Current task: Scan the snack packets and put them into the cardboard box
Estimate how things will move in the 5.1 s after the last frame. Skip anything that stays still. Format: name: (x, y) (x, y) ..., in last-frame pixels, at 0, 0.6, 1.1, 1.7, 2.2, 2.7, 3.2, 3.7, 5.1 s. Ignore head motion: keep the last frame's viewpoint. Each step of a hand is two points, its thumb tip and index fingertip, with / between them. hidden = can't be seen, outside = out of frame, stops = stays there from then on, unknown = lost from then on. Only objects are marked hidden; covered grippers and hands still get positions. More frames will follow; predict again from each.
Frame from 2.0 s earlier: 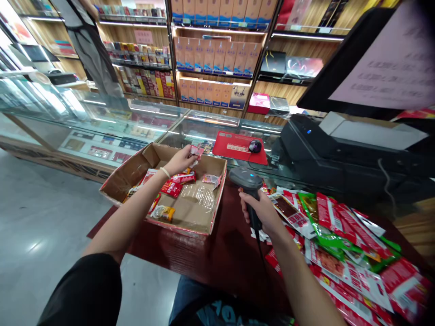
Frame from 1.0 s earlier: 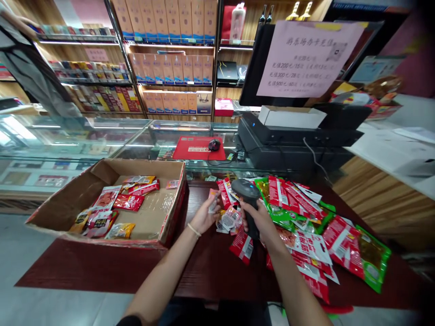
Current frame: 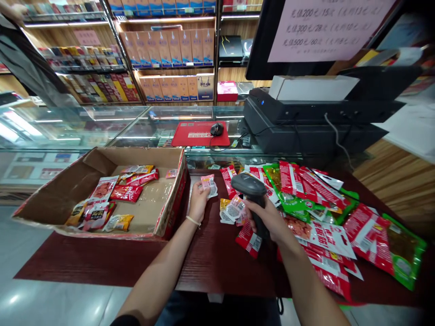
black handheld barcode scanner: (252, 197) (256, 195) (212, 177) (131, 175) (129, 180) (138, 175) (242, 171) (268, 186) (283, 189)
small pink and clear snack packet: (209, 185) (223, 197) (216, 196) (216, 196) (216, 196) (216, 196) (216, 196) hidden hidden
white packet with brown snack window: (103, 188) (103, 188) (103, 188) hidden hidden (109, 169) (186, 165) (219, 181) (220, 185)
left hand: (212, 188)/(207, 182) (222, 194)/(226, 187) (142, 181)/(153, 172) (100, 183)/(102, 178) (119, 198)/(117, 187) (95, 165)/(103, 160) (177, 170)/(174, 155) (225, 193)/(220, 181) (223, 197)/(221, 182)
right hand: (245, 200)/(250, 200) (247, 196)/(253, 201) (197, 180)/(201, 178) (115, 183)/(128, 183) (117, 182)/(127, 188) (126, 175)/(137, 181) (232, 170)/(232, 173) (262, 185)/(264, 188) (276, 190)/(275, 200)

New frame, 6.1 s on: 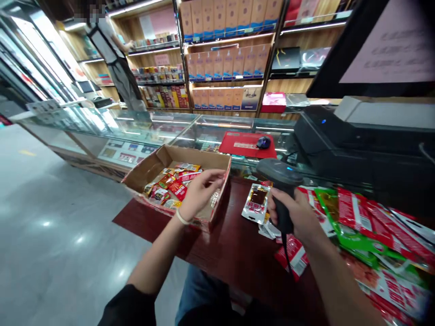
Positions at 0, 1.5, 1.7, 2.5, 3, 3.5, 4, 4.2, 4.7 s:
black handheld barcode scanner: (281, 188) (218, 172) (243, 176) (323, 211) (316, 212) (315, 211) (313, 210) (305, 211) (308, 213)
long red snack packet: (178, 189) (175, 174) (182, 171) (259, 188) (249, 208) (253, 204) (258, 189) (254, 188) (253, 188)
left hand: (222, 182)/(225, 174) (178, 176)/(175, 172) (186, 163)/(182, 158) (249, 186)/(252, 188) (246, 188)/(259, 199) (246, 190)/(248, 189) (257, 196)/(250, 190) stops
right hand: (269, 189)/(271, 197) (211, 171)/(214, 177) (236, 174)/(236, 176) (320, 209)/(310, 207) (313, 209)/(306, 210) (310, 209)/(304, 209) (308, 209)/(303, 209) (298, 211)/(301, 214) (299, 213)/(302, 218)

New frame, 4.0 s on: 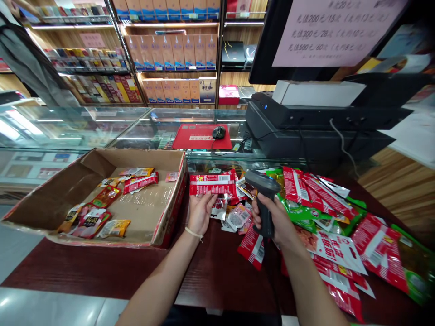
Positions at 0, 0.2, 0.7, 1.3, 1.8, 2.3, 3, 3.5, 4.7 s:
black handheld barcode scanner: (263, 196) (257, 198) (258, 200) (266, 196) (229, 189) (134, 186) (137, 184) (185, 178) (242, 204)
long red snack packet: (213, 184) (209, 184) (209, 184) (227, 203) stops
small yellow snack packet: (113, 229) (113, 229) (113, 229) (113, 229) (113, 229) (113, 229) (123, 223) hidden (203, 183)
left hand: (212, 192)/(205, 187) (211, 191)/(205, 184) (210, 191)/(205, 185) (220, 196)/(217, 187) (155, 194)/(158, 185) (101, 205)/(104, 205) (108, 234)/(125, 219) (113, 181)/(119, 182) (206, 187)/(204, 183)
right hand: (258, 196)/(255, 196) (250, 200)/(254, 201) (250, 202)/(255, 205) (260, 198)/(261, 200) (217, 191)/(222, 202) (119, 183)/(129, 192) (126, 178)/(132, 187) (177, 178)/(177, 179) (236, 212)/(238, 201)

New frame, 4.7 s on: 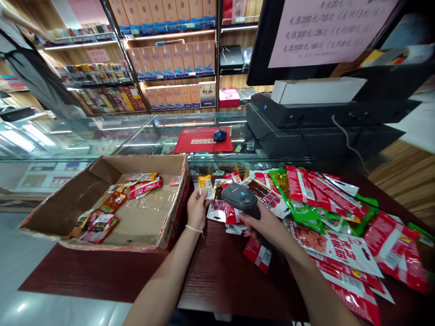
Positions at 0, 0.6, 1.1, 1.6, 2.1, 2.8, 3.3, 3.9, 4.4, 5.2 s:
black handheld barcode scanner: (245, 206) (257, 201) (279, 193) (261, 199) (157, 195) (142, 198) (142, 198) (239, 193) (261, 198) (250, 206)
small yellow snack packet: (205, 186) (209, 187) (240, 201) (239, 204) stops
small pink and white packet with black label: (99, 226) (99, 226) (99, 226) (99, 226) (99, 226) (103, 228) (110, 201) (169, 181) (208, 196) (212, 196)
left hand: (208, 190)/(207, 186) (210, 192)/(205, 186) (240, 206)/(237, 193) (206, 210)/(213, 199) (92, 194)/(96, 191) (97, 231)/(98, 226) (110, 207)/(104, 208) (158, 176)/(158, 178) (200, 184)/(213, 191) (212, 193)/(212, 191)
right hand: (239, 214)/(241, 202) (249, 207)/(254, 205) (271, 194)/(273, 198) (250, 200)/(256, 206) (140, 206)/(153, 204) (129, 201)/(140, 205) (128, 203)/(143, 204) (230, 190)/(228, 193) (255, 198)/(252, 196) (241, 210)/(247, 208)

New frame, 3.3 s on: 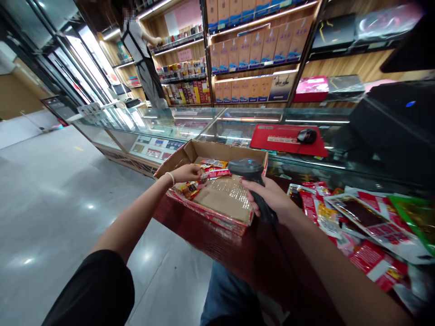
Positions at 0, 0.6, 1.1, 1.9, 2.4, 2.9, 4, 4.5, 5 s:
black handheld barcode scanner: (251, 181) (390, 210) (407, 227) (374, 229) (379, 226) (370, 235) outside (348, 210) (238, 178)
small pink and white packet with black label: (203, 175) (281, 173) (297, 199) (295, 199) (298, 193) (293, 189) (351, 228) (339, 226) (321, 222)
left hand: (202, 180)/(197, 179) (274, 166)/(270, 168) (288, 184)/(306, 195) (298, 197)/(296, 195) (299, 197)/(292, 193) (291, 192)/(287, 188) (348, 222)/(353, 213) (253, 175)/(253, 168) (198, 177)/(198, 175)
right hand: (243, 181)/(247, 186) (377, 203)/(361, 204) (400, 223)/(381, 219) (359, 229)/(362, 230) (362, 228)/(365, 231) (355, 238)/(359, 239) outside (327, 208)/(327, 217) (231, 178)/(232, 177)

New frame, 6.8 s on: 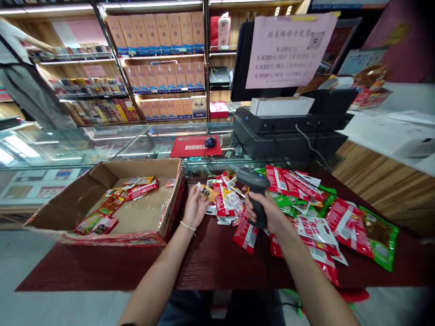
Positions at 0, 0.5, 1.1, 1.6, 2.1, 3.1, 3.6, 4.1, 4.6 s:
black handheld barcode scanner: (255, 191) (234, 205) (232, 211) (287, 185) (293, 184) (173, 180) (152, 180) (153, 180) (178, 177)
small orange and white packet with black label: (207, 192) (204, 199) (199, 196) (230, 180) (251, 190) (243, 194) stops
long red snack packet: (142, 189) (142, 189) (142, 189) (142, 189) (142, 189) (142, 189) (142, 189) (146, 187) (131, 171)
left hand: (201, 187)/(201, 187) (195, 187)/(204, 183) (186, 185)/(194, 178) (231, 181)/(232, 174) (258, 193)/(254, 178) (111, 173)/(116, 168) (142, 196)/(144, 188) (143, 195)/(144, 191) (131, 170)/(130, 170)
right hand: (250, 193)/(248, 197) (229, 210)/(234, 214) (228, 219)/(232, 221) (279, 187)/(279, 199) (285, 184)/(285, 197) (165, 187)/(172, 187) (144, 186)/(154, 191) (145, 183)/(153, 185) (173, 181)/(173, 178)

